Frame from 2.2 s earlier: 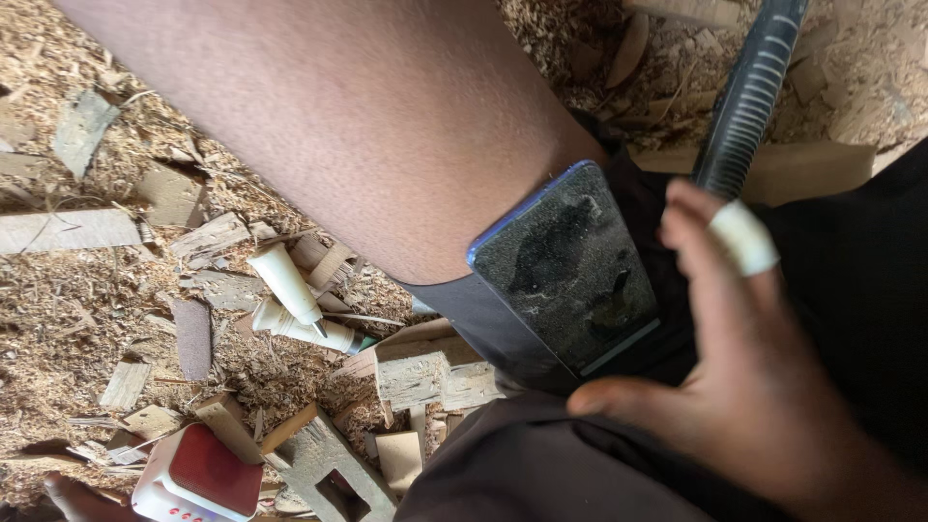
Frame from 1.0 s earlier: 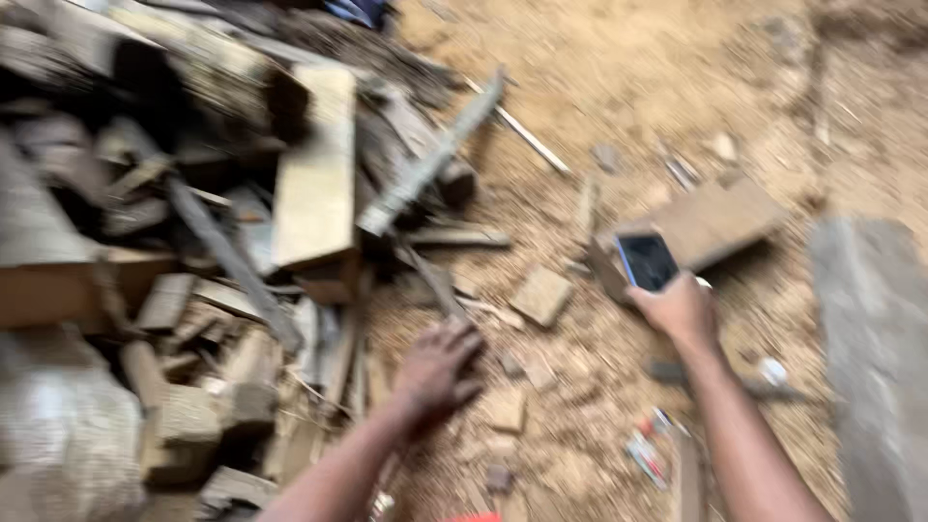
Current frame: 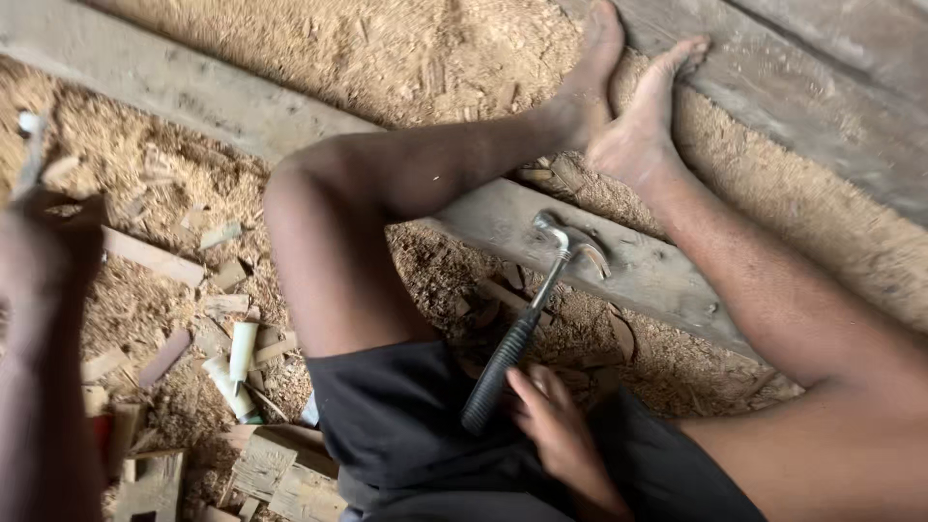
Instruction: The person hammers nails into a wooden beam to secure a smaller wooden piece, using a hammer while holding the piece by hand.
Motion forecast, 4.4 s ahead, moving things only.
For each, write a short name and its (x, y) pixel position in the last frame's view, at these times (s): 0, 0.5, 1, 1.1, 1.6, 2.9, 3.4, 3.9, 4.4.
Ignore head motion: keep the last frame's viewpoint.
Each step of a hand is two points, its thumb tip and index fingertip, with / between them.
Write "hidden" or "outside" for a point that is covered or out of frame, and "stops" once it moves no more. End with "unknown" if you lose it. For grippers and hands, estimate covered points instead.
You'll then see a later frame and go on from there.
claw hammer with black grip: (528, 319) (657, 393) (718, 368) (728, 341) (770, 352) (730, 210) (792, 226) (783, 207) (745, 212)
small thin wooden strip: hidden hidden (666, 334) (666, 334) (683, 317) (684, 293) (688, 287) (679, 284) (679, 296)
left hand: (230, 284)/(229, 267) (667, 395)/(723, 353) (590, 328)/(592, 316) (596, 324)/(592, 322) (655, 323)/(642, 319) (651, 302)/(651, 291) (663, 298)/(669, 283) (667, 298)/(663, 280) (661, 311)/(649, 293)
right hand: (519, 395)/(515, 359) (715, 423)/(661, 405) (773, 440)/(720, 384) (786, 415)/(732, 361) (834, 414)/(783, 372) (778, 96)/(783, 101) (877, 117)/(880, 109) (841, 105)/(850, 105) (808, 116)/(816, 116)

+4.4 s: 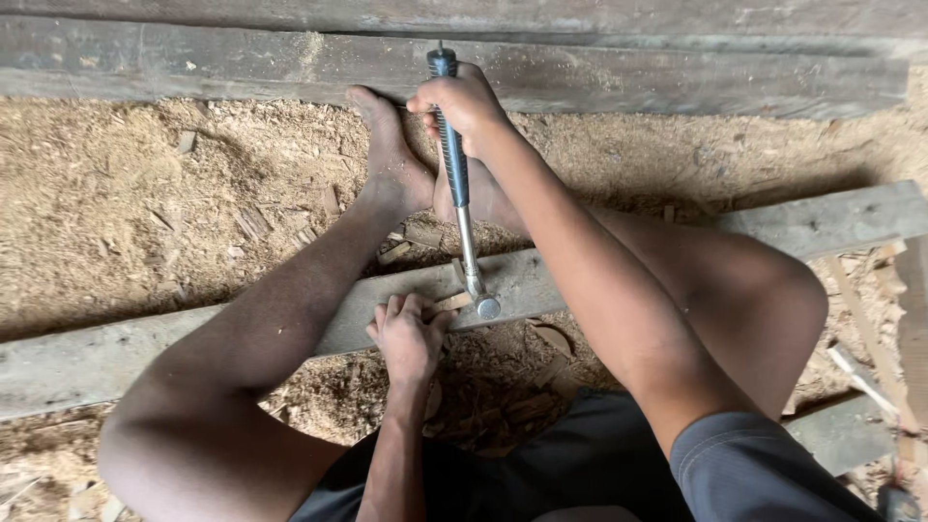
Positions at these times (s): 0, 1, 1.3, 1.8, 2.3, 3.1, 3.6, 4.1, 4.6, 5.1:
claw hammer with black grip: (458, 186) (491, 207) (462, 174) (468, 204) (473, 214) (572, 302) (575, 264) (499, 172) (484, 155) (478, 176)
small thin wooden strip: (450, 303) (450, 300) (441, 292) (436, 292) (435, 292) (460, 307) (455, 271) (433, 274) (427, 271) (425, 274)
left hand: (453, 318)/(433, 311) (455, 314)/(437, 308) (457, 301)/(439, 295) (463, 297)/(440, 281) (457, 327)/(427, 258) (427, 293)/(419, 251) (431, 300)/(435, 252) (434, 283)/(437, 275) (441, 281)/(442, 271) (447, 280)/(446, 265)
right hand: (415, 104)/(421, 100) (478, 142)/(481, 124) (435, 94)/(429, 84) (459, 132)/(463, 109) (470, 148)/(471, 136) (610, 271)/(616, 257) (607, 229)/(615, 211) (491, 77)/(500, 61) (466, 64)/(476, 45) (470, 86)/(473, 59)

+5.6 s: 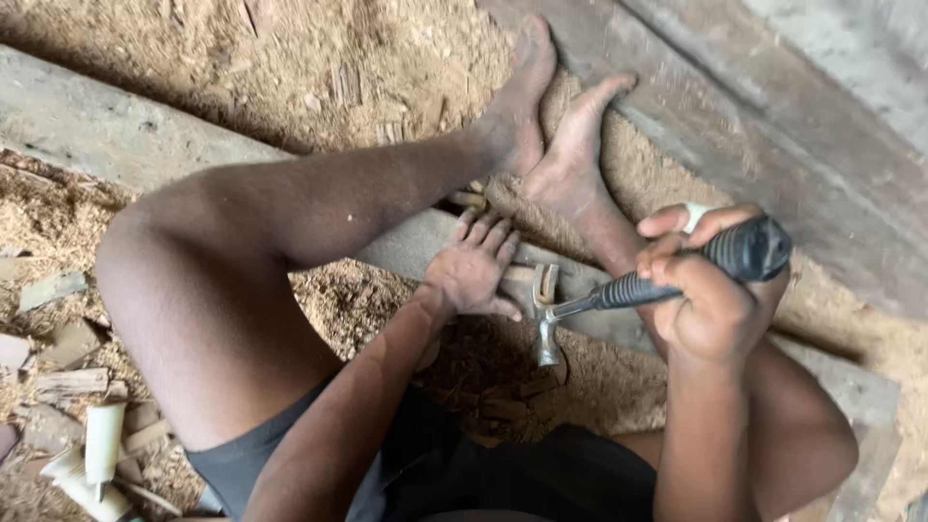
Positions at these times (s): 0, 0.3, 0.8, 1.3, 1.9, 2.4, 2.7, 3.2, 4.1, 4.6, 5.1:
claw hammer with black grip: (638, 289) (674, 265) (643, 276) (642, 278) (636, 246) (641, 243) (651, 242) (658, 286) (727, 314) (785, 337) (567, 378)
small thin wooden strip: (521, 274) (506, 262) (491, 271) (499, 270) (496, 250) (522, 223) (528, 246) stops
left hand: (517, 319)/(509, 230) (486, 272)/(497, 244) (451, 260)/(466, 242) (463, 264)/(467, 244) (476, 270)/(494, 224) (513, 283)/(511, 228) (522, 294)/(511, 229) (519, 311)/(518, 222) (801, 323)/(738, 284) (797, 387)/(760, 366) (582, 386)/(544, 395)
right hand: (685, 247)/(700, 231) (776, 208)/(796, 219) (784, 249)/(769, 256) (790, 258)/(770, 259) (777, 195)/(743, 202) (787, 209)/(756, 211) (802, 200)/(763, 210) (835, 243)/(800, 236) (547, 266)/(553, 260) (565, 270)/(570, 255) (567, 294)/(570, 266)

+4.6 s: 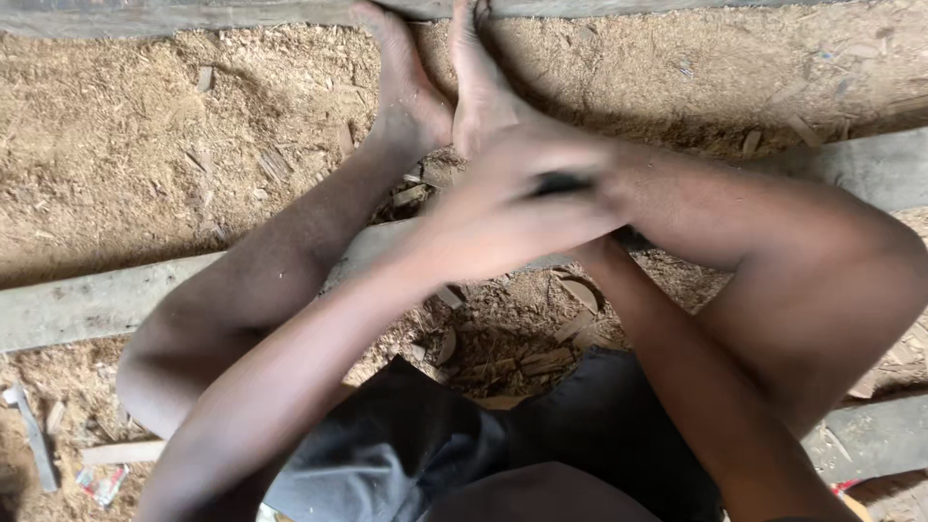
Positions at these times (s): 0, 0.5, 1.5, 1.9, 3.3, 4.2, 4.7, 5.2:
claw hammer with black grip: (558, 184) (334, 316) (599, 241) (511, 160) (486, 147) (389, 208) (418, 203) (506, 216)
small thin wooden strip: (457, 205) (457, 205) (442, 244) (507, 283) (552, 245) (549, 243) (554, 240) (561, 243)
left hand: (582, 228)/(567, 223) (324, 318)/(341, 337) (434, 210)/(416, 187) (491, 277)/(483, 277) (535, 265)/(526, 259) (557, 258)/(543, 263) (565, 251)/(571, 275) (572, 259)/(576, 289)
right hand: (522, 207)/(521, 190) (499, 232)/(493, 204) (551, 238)/(555, 211) (481, 173)/(477, 161) (463, 158)/(461, 137) (369, 227)/(360, 213) (403, 217)/(394, 205) (520, 218)/(514, 206)

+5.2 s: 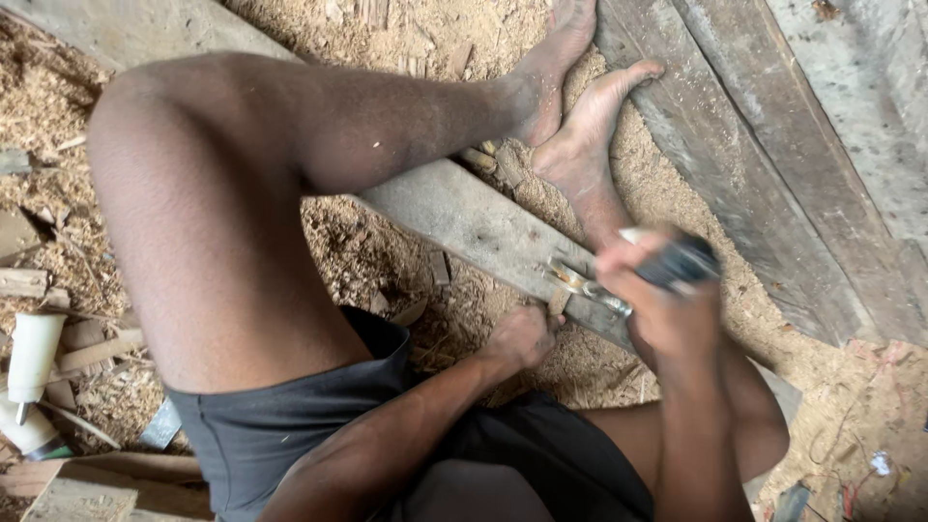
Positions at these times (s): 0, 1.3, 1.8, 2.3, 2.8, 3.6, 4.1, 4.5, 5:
claw hammer with black grip: (638, 277) (635, 255) (576, 184) (527, 176) (645, 220) (606, 198) (518, 186) (557, 240) (584, 256)
small thin wooden strip: (560, 299) (522, 251) (510, 251) (549, 305) (553, 304) (543, 302) (536, 294) (538, 308) hidden
left hand: (563, 318)/(540, 341) (509, 262)/(489, 272) (508, 267)/(489, 282) (523, 333)/(507, 338) (544, 322)/(523, 338) (517, 331)/(502, 335) (527, 315)/(519, 321) (537, 318)/(523, 327) (510, 311)/(504, 301)
right hand: (646, 287)/(663, 278) (613, 247)/(628, 234) (548, 116)/(559, 106) (487, 162)/(504, 140) (635, 167)/(658, 170) (593, 148)/(598, 135) (470, 168)/(462, 148) (526, 257)/(525, 248) (580, 322)/(543, 283)

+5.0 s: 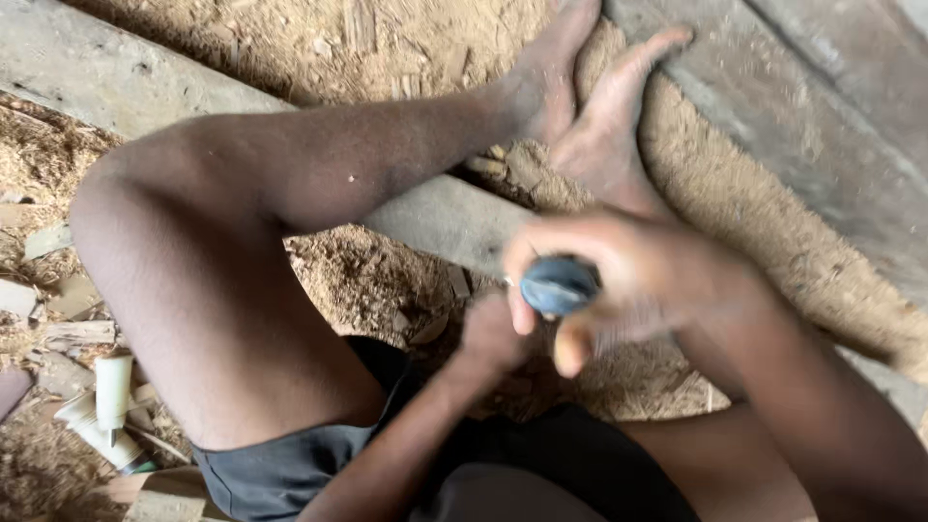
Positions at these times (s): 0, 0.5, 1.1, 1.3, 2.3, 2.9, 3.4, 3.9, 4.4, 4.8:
claw hammer with black grip: (557, 287) (579, 306) (593, 311) (591, 321) (702, 341) (727, 355) (726, 363) (720, 325) (629, 248) (604, 235)
small thin wooden strip: hidden hidden hidden (632, 308) (632, 308) (600, 338) (578, 359) (544, 349) (526, 350) (532, 341)
left hand: (535, 308)/(529, 297) (489, 196)/(468, 198) (496, 207)/(475, 207) (488, 205)/(472, 206) (466, 203)/(439, 195) (529, 299)/(534, 291) (507, 332)/(479, 313) (521, 309)/(500, 319) (508, 306)/(499, 311) (514, 305)/(501, 314)
right hand: (548, 371)/(517, 317) (486, 338)/(510, 345) (532, 372)/(549, 395) (476, 398)/(519, 406) (588, 29)/(585, 61) (863, 407)/(843, 402) (876, 464)/(806, 432) (698, 288)/(726, 292) (601, 198)/(618, 190) (575, 197)/(586, 193)

